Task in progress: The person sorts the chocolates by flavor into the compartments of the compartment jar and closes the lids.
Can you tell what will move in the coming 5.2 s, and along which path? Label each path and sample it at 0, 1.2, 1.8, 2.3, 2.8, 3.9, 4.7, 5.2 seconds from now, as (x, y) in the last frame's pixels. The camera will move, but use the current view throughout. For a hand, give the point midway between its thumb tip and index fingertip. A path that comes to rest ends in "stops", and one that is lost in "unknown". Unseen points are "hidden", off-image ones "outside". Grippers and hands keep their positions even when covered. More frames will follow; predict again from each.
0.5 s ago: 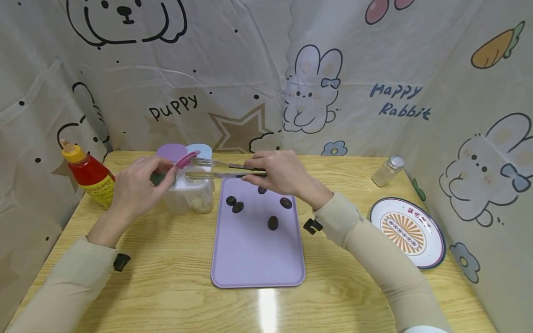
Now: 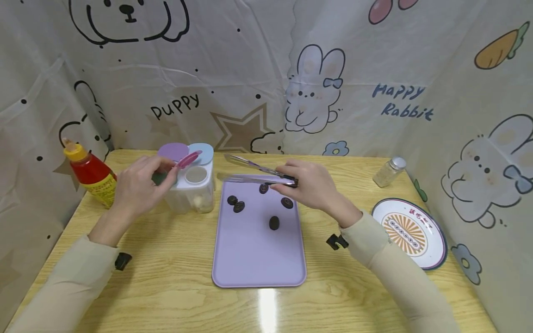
metal tongs: (264, 174) (328, 183) (328, 190) (327, 194) stops
left hand: (178, 170) (177, 170) (178, 170) (178, 170) (178, 170) (182, 178) (187, 184) (190, 185)
right hand: (273, 181) (334, 190) (331, 194) (328, 199) (325, 187) (221, 172) (205, 181) (206, 182)

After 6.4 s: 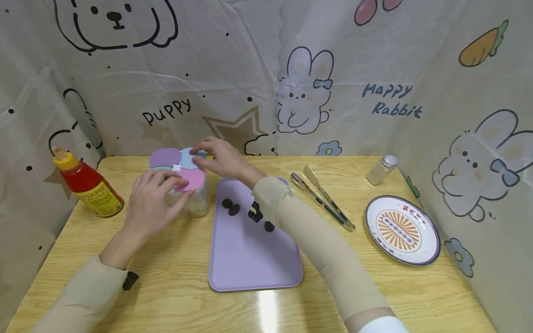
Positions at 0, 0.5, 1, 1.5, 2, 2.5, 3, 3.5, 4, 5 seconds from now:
left hand: (190, 189) (180, 195) (173, 190) (171, 187) (163, 183) (168, 189) (169, 187) (169, 184) (170, 181) (164, 167)
right hand: (194, 157) (197, 165) (198, 170) (194, 174) (193, 181) (187, 186) (187, 185) (188, 182) (190, 176) (287, 179)

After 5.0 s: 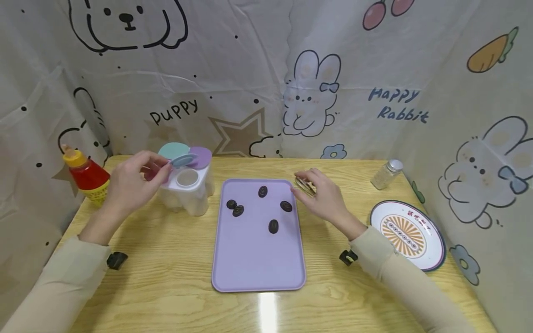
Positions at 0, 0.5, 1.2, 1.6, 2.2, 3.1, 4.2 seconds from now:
metal tongs: (308, 188) (308, 188) (323, 196) (324, 196) (323, 197) (302, 227) (296, 230)
right hand: (292, 181) (323, 191) (325, 199) (326, 198) (330, 202) (312, 228) (306, 232)

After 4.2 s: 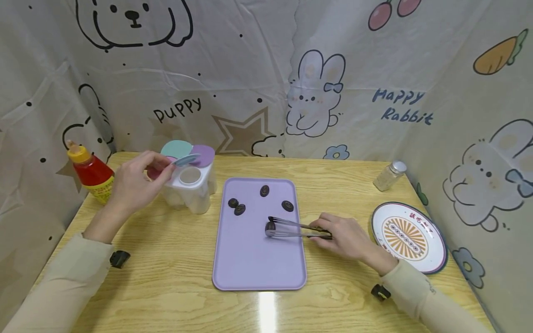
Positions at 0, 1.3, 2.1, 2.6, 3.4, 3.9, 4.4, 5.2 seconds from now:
metal tongs: (300, 229) (250, 188) (224, 174) (227, 176) (267, 191) (269, 205) (266, 206) (262, 213)
dark oval chocolate: (271, 228) (215, 187) (191, 170) hidden hidden hidden hidden hidden
right hand: (308, 232) (264, 192) (238, 180) (243, 180) (278, 194) (281, 206) (277, 208) (273, 213)

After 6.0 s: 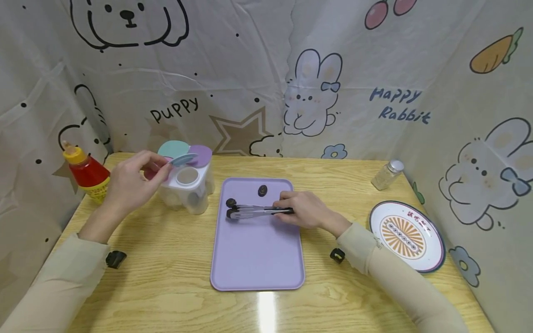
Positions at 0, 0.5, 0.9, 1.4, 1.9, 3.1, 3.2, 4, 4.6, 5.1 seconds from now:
metal tongs: (261, 210) (253, 188) (234, 173) (222, 169) (226, 172) (261, 190) (261, 192) (254, 201) (257, 204) (262, 204)
dark oval chocolate: (232, 214) (218, 189) (195, 173) (184, 170) hidden hidden hidden hidden hidden hidden
right hand: (274, 213) (267, 191) (250, 177) (239, 173) (242, 175) (271, 191) (271, 194) (265, 202) (269, 206) (274, 206)

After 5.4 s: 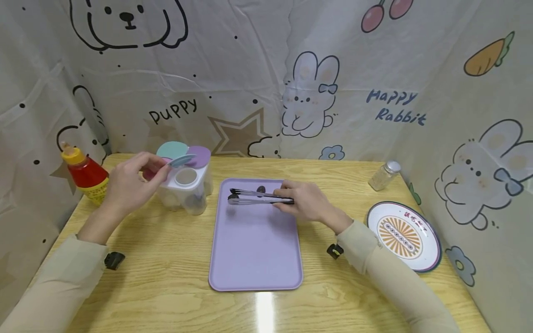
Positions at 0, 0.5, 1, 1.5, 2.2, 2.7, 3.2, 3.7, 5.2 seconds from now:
metal tongs: (261, 198) (242, 182) (221, 172) (218, 172) (254, 177) (292, 184) (307, 197) (309, 207) (299, 216)
dark round chocolate: (233, 197) (209, 181) (188, 171) hidden hidden hidden hidden hidden hidden
dark oval chocolate: (284, 207) (284, 207) (284, 207) (284, 207) (284, 207) (284, 207) (284, 207) (284, 207) (272, 214)
right hand: (273, 201) (256, 187) (236, 177) (233, 176) (266, 182) (300, 190) (315, 202) (316, 211) (307, 219)

